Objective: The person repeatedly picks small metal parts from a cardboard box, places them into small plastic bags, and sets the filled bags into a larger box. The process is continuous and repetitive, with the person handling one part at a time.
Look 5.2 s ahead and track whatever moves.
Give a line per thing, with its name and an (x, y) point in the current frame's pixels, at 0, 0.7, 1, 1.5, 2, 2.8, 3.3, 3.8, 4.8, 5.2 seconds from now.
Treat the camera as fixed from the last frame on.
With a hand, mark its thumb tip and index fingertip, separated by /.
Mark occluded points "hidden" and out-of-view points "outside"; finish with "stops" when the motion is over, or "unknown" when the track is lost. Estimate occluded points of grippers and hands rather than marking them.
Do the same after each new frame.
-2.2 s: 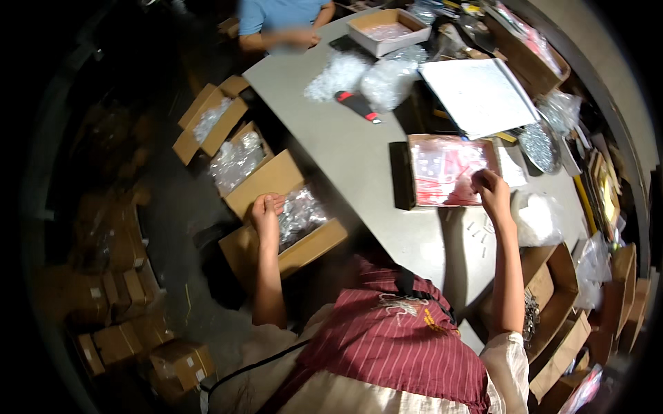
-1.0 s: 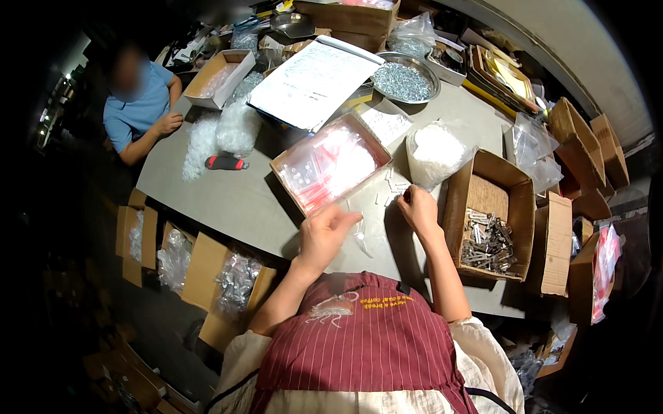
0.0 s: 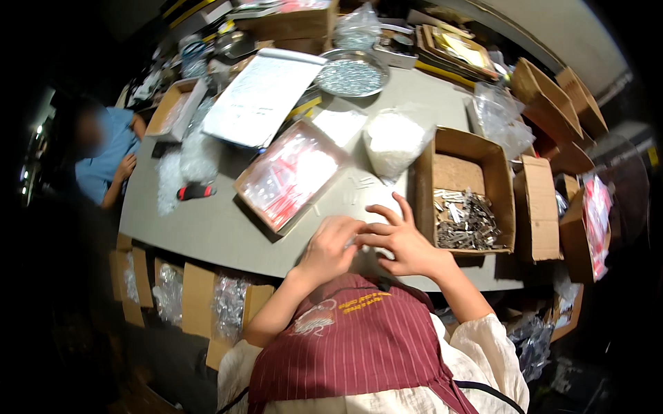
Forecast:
small clear zip bag: (352, 241) (332, 246) (323, 245) (326, 242) (326, 241) (325, 244) (348, 235) (366, 233) (350, 232) (321, 220)
slotted metal clips: hidden (429, 202) (432, 181) (445, 167) (443, 168) (437, 169) (425, 192) (374, 228) (343, 240) (313, 231)
left hand: (352, 244)/(361, 221) (345, 247)/(338, 242) (337, 247)/(331, 243) (340, 244)/(334, 239) (338, 242)/(333, 237) (338, 245)/(334, 238) (359, 235)/(356, 228) (382, 237)/(383, 224) (347, 197)/(346, 204) (310, 195)/(311, 200)
right hand: (385, 255)/(361, 240) (433, 204)/(439, 200) (440, 186)/(444, 185) (457, 167)/(457, 169) (456, 171)/(454, 168) (448, 177)/(448, 174) (444, 191)/(441, 190) (396, 238)/(379, 224) (357, 205)/(357, 199) (344, 203)/(343, 206)

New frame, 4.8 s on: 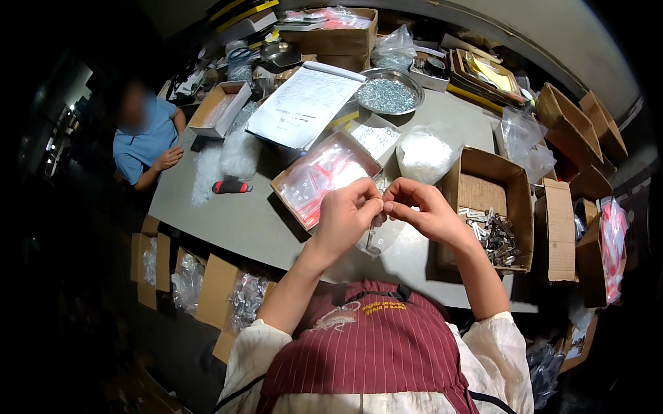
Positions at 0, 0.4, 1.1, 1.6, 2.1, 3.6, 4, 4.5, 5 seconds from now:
small clear zip bag: (378, 233) (352, 219) (333, 225) (249, 290) hidden hidden hidden hidden hidden
small clear zip bag: hidden hidden hidden (312, 183) (316, 192) (326, 178) (330, 181) (330, 203) (343, 230)
slotted metal clips: (371, 239) (344, 229) hidden hidden hidden hidden hidden hidden hidden
left hand: (379, 200)/(377, 206) (345, 194)/(345, 200) (320, 214)/(335, 222) (236, 276)/(236, 279) (273, 240)/(267, 225) (322, 188)/(311, 169) (325, 179)/(322, 179) (335, 207)/(329, 203) (341, 233)/(339, 215)
right hand: (387, 208)/(387, 203) (375, 206)/(374, 209) (345, 212)/(348, 213) (326, 201)/(317, 188) (325, 194)/(328, 196) (344, 169)/(341, 164) (342, 182)/(337, 165) (360, 208)/(350, 184) (360, 260)/(343, 240)

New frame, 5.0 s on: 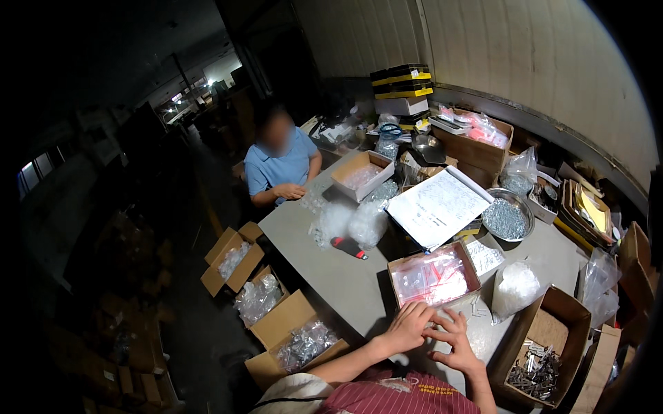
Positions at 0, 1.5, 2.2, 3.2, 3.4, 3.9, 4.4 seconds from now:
small clear zip bag: (430, 326) (442, 335) (440, 342) (471, 363) (478, 368) (471, 371) (487, 372)
slotted metal clips: hidden hidden hidden hidden (541, 345) (533, 332) (516, 333)
left hand: (426, 328)/(432, 313) (440, 341)/(447, 329) (443, 348)/(449, 334) (479, 369)/(474, 361) (487, 373)/(481, 366) (480, 373)/(476, 367) (495, 375)/(493, 367)
right hand: (431, 355)/(426, 334) (482, 326)/(484, 324) (463, 335)/(467, 335) (525, 355)/(525, 344) (543, 342)/(547, 339) (538, 333)/(538, 327) (516, 333)/(518, 329)

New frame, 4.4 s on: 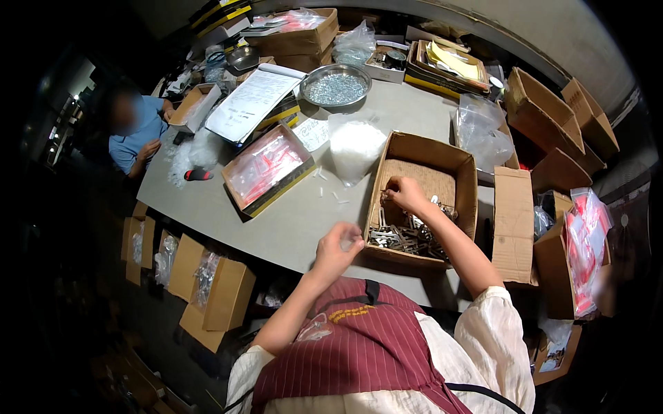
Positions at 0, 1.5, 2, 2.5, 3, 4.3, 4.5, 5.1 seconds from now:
small clear zip bag: (350, 240) (344, 214) (318, 233) (243, 239) (211, 247) (193, 250) (194, 243) (206, 214)
slotted metal clips: (386, 195) (348, 216) (319, 238) (245, 243) (212, 250) (199, 245) (197, 245) (208, 223)
left hand: (362, 241)/(356, 233) (336, 215)/(340, 209) (310, 222)/(309, 222) (232, 232)/(236, 232) (205, 242)/(207, 242) (196, 251)/(198, 243) (196, 248)/(200, 238) (196, 209)/(200, 204)
right hand: (385, 193)/(388, 190) (357, 212)/(360, 205) (320, 224)/(323, 216) (255, 233)/(250, 228) (212, 241)/(214, 235) (211, 215)/(216, 217) (201, 239)/(205, 233) (214, 206)/(219, 197)

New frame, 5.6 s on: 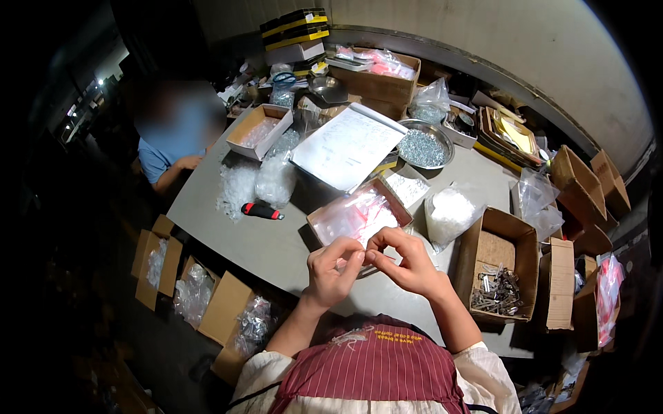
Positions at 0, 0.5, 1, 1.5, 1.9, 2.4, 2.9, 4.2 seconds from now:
small clear zip bag: (364, 264) (359, 259) (354, 250) (359, 259) (347, 254) (361, 264) (372, 269) hidden
slotted metal clips: (365, 271) (359, 268) (353, 259) (366, 255) (365, 260) (364, 267) (373, 274) hidden
left hand: (358, 254)/(358, 253) (347, 248)/(348, 248) (334, 235)/(343, 232) (379, 254)/(387, 255) (373, 249)/(371, 247) (388, 268)/(376, 257) (396, 280)/(378, 271) (310, 261)/(302, 245)
right hand: (371, 256)/(375, 251) (382, 263)/(385, 259) (384, 259)/(387, 242) (365, 276)/(359, 270) (367, 282)/(364, 269) (395, 255)/(389, 252) (398, 259)/(394, 249) (377, 227)/(373, 224)

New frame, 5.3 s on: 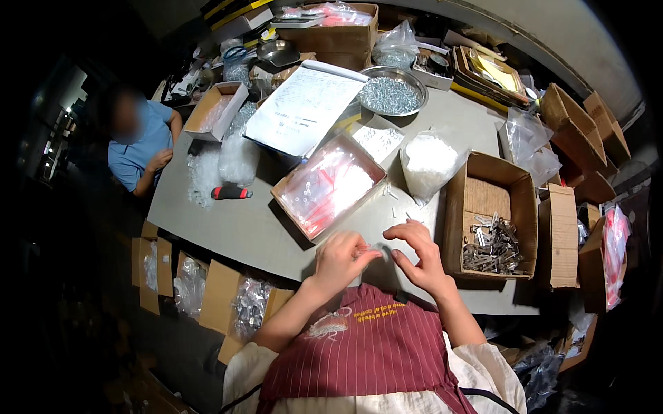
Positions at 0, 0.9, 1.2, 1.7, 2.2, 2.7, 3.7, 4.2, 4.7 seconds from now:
small clear zip bag: (373, 252) (363, 253) (371, 252) (377, 255) (382, 256) (376, 261) (357, 258) (354, 257) hidden
slotted metal clips: hidden hidden hidden hidden hidden (463, 209) (462, 180) (478, 199) (481, 199)
small white plastic plugs: (408, 217) (414, 233) (412, 240) (386, 247) hidden hidden hidden hidden hidden
left hand: (373, 255)/(361, 248) (369, 257)/(367, 245) (378, 259)/(374, 247) (386, 259)/(385, 245) (390, 263)/(389, 250) (385, 267)/(383, 256) (367, 258)/(362, 250) (364, 258)/(360, 250) outside
right hand: (399, 254)/(390, 238) (417, 243)/(421, 230) (410, 251)/(415, 246) (394, 262)/(388, 248) (444, 239)/(440, 221) (474, 205)/(475, 204) (467, 187)/(468, 180) (483, 198)/(486, 196) (475, 206)/(486, 201)

